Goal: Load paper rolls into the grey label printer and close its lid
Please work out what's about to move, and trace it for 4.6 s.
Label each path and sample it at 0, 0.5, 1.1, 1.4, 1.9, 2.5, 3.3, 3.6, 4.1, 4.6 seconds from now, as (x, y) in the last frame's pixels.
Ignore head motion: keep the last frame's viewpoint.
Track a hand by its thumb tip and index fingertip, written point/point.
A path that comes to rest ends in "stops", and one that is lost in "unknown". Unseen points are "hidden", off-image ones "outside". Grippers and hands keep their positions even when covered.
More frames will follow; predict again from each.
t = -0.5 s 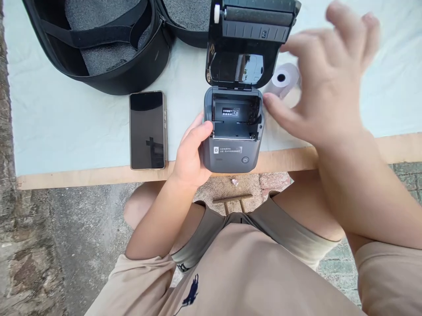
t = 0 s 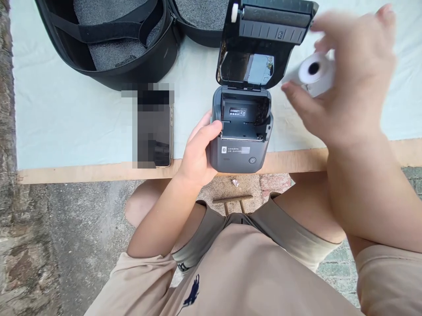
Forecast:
white paper roll with narrow core: (315, 75) (265, 105) (248, 115) (243, 117) (239, 128) (246, 136) (245, 156) (241, 163) (242, 158) (237, 155)
left hand: (220, 117)/(232, 114) (226, 117)/(235, 110) (227, 118)/(236, 108) (226, 118)/(236, 110) (239, 131)/(227, 106) (241, 150)/(231, 109) (237, 151)/(228, 108) (231, 132)/(237, 112) (197, 104)/(236, 111) (201, 111)/(224, 115)
right hand: (281, 93)/(298, 36) (265, 125)/(253, 74) (259, 107)/(250, 113) (253, 116)/(250, 124) (246, 130)/(245, 119) (296, 76)/(302, 8) (252, 134)/(250, 90) (249, 149)/(249, 91) (263, 123)/(251, 82) (254, 146)/(257, 82)

